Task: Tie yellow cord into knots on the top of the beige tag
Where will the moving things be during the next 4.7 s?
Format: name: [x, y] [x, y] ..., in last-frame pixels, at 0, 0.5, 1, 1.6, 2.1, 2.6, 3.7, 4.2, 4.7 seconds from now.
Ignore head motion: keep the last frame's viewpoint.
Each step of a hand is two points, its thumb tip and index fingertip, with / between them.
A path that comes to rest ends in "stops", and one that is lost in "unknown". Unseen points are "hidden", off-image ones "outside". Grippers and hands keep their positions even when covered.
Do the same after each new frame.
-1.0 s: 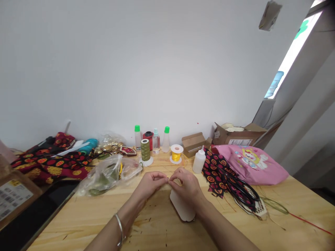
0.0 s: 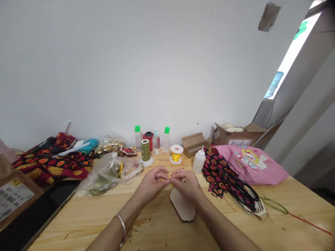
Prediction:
yellow cord: [170, 178] [172, 178] [172, 178] [171, 179] [171, 183] [167, 179] [168, 180] [168, 187] [168, 187]
left hand: [171, 181]/[168, 174] [174, 181]/[175, 179] [172, 181]/[175, 180] [171, 182]/[170, 183] [173, 187]/[172, 188] [171, 184]/[169, 185] [166, 179]/[169, 181] [167, 184]/[168, 186] [168, 184]/[167, 188]
right hand: [171, 179]/[169, 181] [175, 179]/[175, 180] [183, 170]/[185, 168] [181, 170]/[184, 166] [190, 166]/[186, 158] [171, 182]/[169, 184] [169, 183]/[167, 184] [168, 186]/[169, 193] [170, 186]/[174, 196]

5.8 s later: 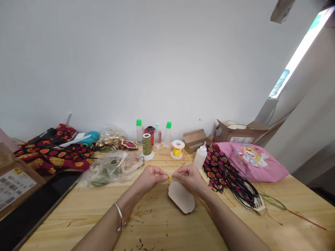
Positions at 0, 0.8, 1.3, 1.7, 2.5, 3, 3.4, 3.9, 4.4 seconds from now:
beige tag: [181, 197] [183, 197] [182, 196] [182, 197] [184, 201] [191, 204] [192, 205] [192, 204] [186, 202]
right hand: [174, 174]/[172, 178] [174, 173]/[172, 177] [173, 172]/[173, 177] [174, 172]/[174, 177] [169, 181]/[170, 186] [173, 188]/[174, 192] [174, 183]/[175, 191] [173, 183]/[174, 190] [177, 173]/[176, 181]

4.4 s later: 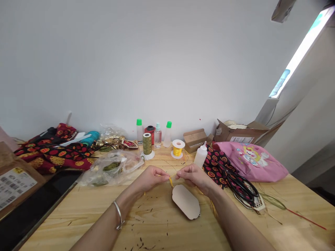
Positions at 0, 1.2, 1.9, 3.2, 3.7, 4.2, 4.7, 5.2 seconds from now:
beige tag: [186, 202] [183, 196] [186, 199] [183, 192] [182, 195] stops
yellow cord: [171, 181] [171, 172] [170, 170] [170, 173] stops
left hand: [171, 177]/[170, 181] [170, 172]/[170, 177] [171, 174]/[172, 181] [169, 168]/[161, 176] [168, 171]/[168, 174] stops
right hand: [177, 173]/[176, 180] [182, 165]/[179, 171] [170, 175]/[165, 169] unknown

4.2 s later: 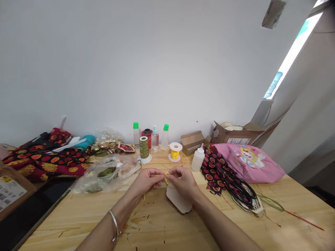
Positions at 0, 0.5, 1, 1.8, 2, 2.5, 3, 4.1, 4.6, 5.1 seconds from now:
right hand: [167, 175]/[167, 177] [167, 176]/[167, 178] [167, 177]/[168, 177] [169, 176]/[166, 174] [169, 177]/[168, 177] [171, 176]/[170, 178] [173, 175]/[174, 177] [174, 170]/[176, 176] [171, 174]/[169, 179] [171, 173]/[168, 177]

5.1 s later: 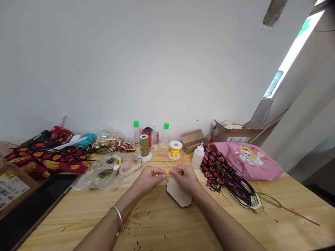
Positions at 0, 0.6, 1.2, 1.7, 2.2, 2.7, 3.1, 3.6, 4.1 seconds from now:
beige tag: [179, 193] [180, 192] [180, 192] [179, 191] [178, 190] [177, 189] [176, 188] [178, 190] [176, 186]
yellow cord: [168, 175] [169, 172] [171, 170] [171, 169] [170, 170] [172, 168] [171, 169] [173, 170] [171, 169]
left hand: [167, 175]/[169, 176] [167, 172]/[173, 169] [170, 170]/[172, 172] [171, 168]/[174, 170] [169, 169]/[172, 171] [172, 170]/[172, 171] [171, 170]/[172, 171] [173, 172]/[174, 174] [170, 169]/[170, 171]
right hand: [171, 170]/[168, 174] [173, 167]/[170, 172] [174, 165]/[170, 170] [175, 162]/[171, 168] [176, 162]/[172, 167] [179, 160]/[175, 163] [179, 159]/[175, 162] [181, 158]/[177, 162] [181, 158]/[178, 162]

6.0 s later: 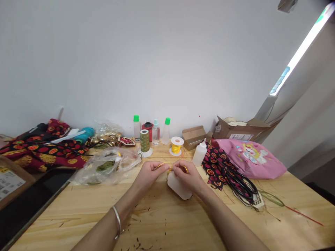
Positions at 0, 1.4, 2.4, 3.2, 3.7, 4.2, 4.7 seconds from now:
left hand: [169, 166]/[169, 174] [163, 164]/[164, 168] [168, 169]/[170, 169] [167, 171]/[168, 179] [169, 170]/[170, 179] [169, 170]/[173, 172] [169, 172]/[171, 175]

